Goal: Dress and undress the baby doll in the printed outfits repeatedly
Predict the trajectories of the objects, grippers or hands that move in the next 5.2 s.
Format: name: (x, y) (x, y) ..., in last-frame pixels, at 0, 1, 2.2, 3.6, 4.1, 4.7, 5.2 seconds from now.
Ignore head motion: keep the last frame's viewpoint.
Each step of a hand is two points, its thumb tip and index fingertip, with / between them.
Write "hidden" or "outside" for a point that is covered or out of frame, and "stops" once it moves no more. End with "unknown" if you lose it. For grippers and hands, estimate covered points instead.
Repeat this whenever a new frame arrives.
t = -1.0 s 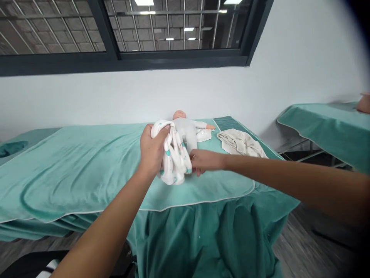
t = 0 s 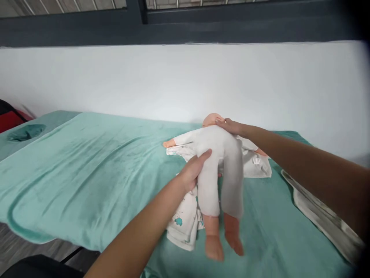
baby doll: (217, 154) (141, 141) stops
white baby pants with teal print: (185, 218) (185, 218) hidden outside hidden hidden hidden
white printed baby shirt: (252, 164) (252, 164) (279, 203) hidden hidden hidden hidden
right hand: (214, 119)/(220, 122) (189, 119)/(190, 131) outside (251, 252)/(243, 232) unknown

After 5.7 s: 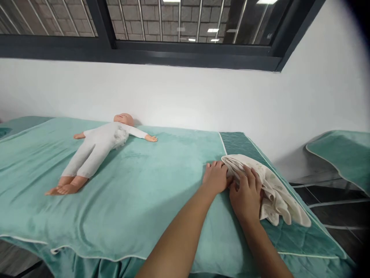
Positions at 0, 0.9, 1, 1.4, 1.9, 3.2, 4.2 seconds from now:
cream printed baby shirt: (254, 176) (225, 170) (224, 168) (219, 170) (191, 167) (158, 175) (177, 184)
cream printed baby pants: (283, 202) (265, 175) (265, 175) (263, 171) (246, 172) (271, 196) (271, 196)
left hand: (231, 175)/(227, 171) (205, 161)/(211, 160) (203, 160)/(210, 157) (192, 159)/(198, 153) (160, 155)/(163, 151) (131, 124)/(140, 128) (138, 158)/(132, 152)
right hand: (236, 181)/(236, 170) (228, 167)/(234, 162) (226, 168)/(234, 165) (242, 167)/(249, 172) (261, 164)/(264, 175) (181, 149)/(182, 148) (221, 156)/(217, 149)

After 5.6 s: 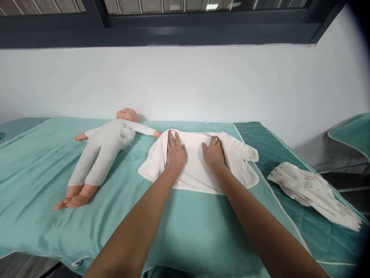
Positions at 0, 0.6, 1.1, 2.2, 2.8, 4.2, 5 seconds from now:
cream printed baby shirt: (197, 162) (195, 163) (195, 162) (196, 163) (196, 163) (209, 167) (212, 165)
left hand: (183, 145)/(175, 132) (183, 147)/(174, 141) (185, 154)/(181, 150) (186, 144)/(181, 135) (185, 145)/(179, 138) (169, 179)/(173, 171) (173, 174)/(169, 167)
right hand: (205, 143)/(213, 137) (200, 150)/(210, 143) (199, 158)/(207, 149) (204, 143)/(215, 138) (203, 145)/(212, 140) (173, 144)/(175, 140) (170, 157)/(175, 145)

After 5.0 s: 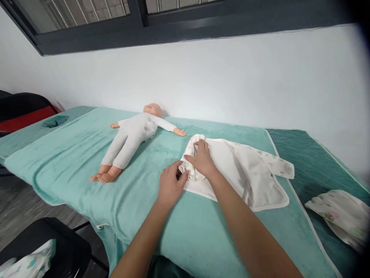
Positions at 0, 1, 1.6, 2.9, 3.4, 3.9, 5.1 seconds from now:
cream printed baby shirt: (231, 171) (228, 170) (216, 171) (220, 172) (219, 172) (211, 169) (211, 169)
left hand: (186, 171)/(184, 164) (156, 138)/(157, 133) (181, 165)/(186, 160) (178, 175)/(183, 174) (177, 175)/(182, 174) (181, 178)/(185, 176) (188, 187)/(189, 191)
right hand: (187, 155)/(193, 143) (202, 146)/(204, 145) (211, 149)/(212, 147) (186, 149)/(188, 142) (192, 143)/(196, 139) (216, 154)/(223, 146) (209, 210)/(211, 191)

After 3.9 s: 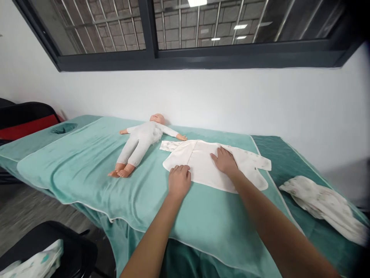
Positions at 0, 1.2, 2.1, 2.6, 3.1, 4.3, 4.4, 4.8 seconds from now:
baby doll: (143, 137) (143, 137) (143, 137) (143, 138) (179, 136) (211, 159) (212, 159) (219, 161)
cream printed baby shirt: (211, 165) (211, 165) (211, 165) (211, 165) (211, 165) (192, 167) (192, 168) (197, 168)
left hand: (185, 172)/(189, 171) (193, 177)/(193, 181) (123, 145)/(123, 143) (134, 136)/(141, 144) (168, 134)/(175, 138) (191, 150)/(193, 150) (188, 151)/(189, 148) (181, 145)/(182, 148)
right hand: (212, 154)/(218, 148) (209, 194)/(211, 181) (166, 137)/(169, 129) (152, 122)/(159, 122) (184, 114)/(194, 113) (186, 145)/(186, 140) (185, 144)/(187, 140) (193, 141)/(193, 138)

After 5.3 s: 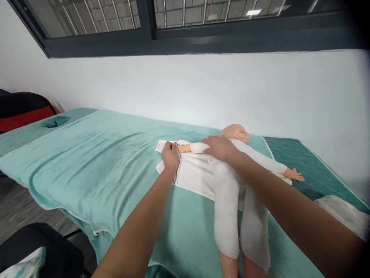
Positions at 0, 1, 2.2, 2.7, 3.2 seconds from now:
baby doll: (236, 174) (235, 169) (217, 162) (216, 164) (216, 160)
cream printed baby shirt: (202, 175) (201, 169) (232, 177) (239, 182) (243, 181)
left hand: (174, 143)/(176, 148) (186, 148)/(185, 150) (216, 134)/(213, 138) (215, 174)/(213, 160) (221, 170)/(223, 175)
right hand: (205, 149)/(202, 146) (258, 152)/(258, 152) (233, 165)/(230, 151) stops

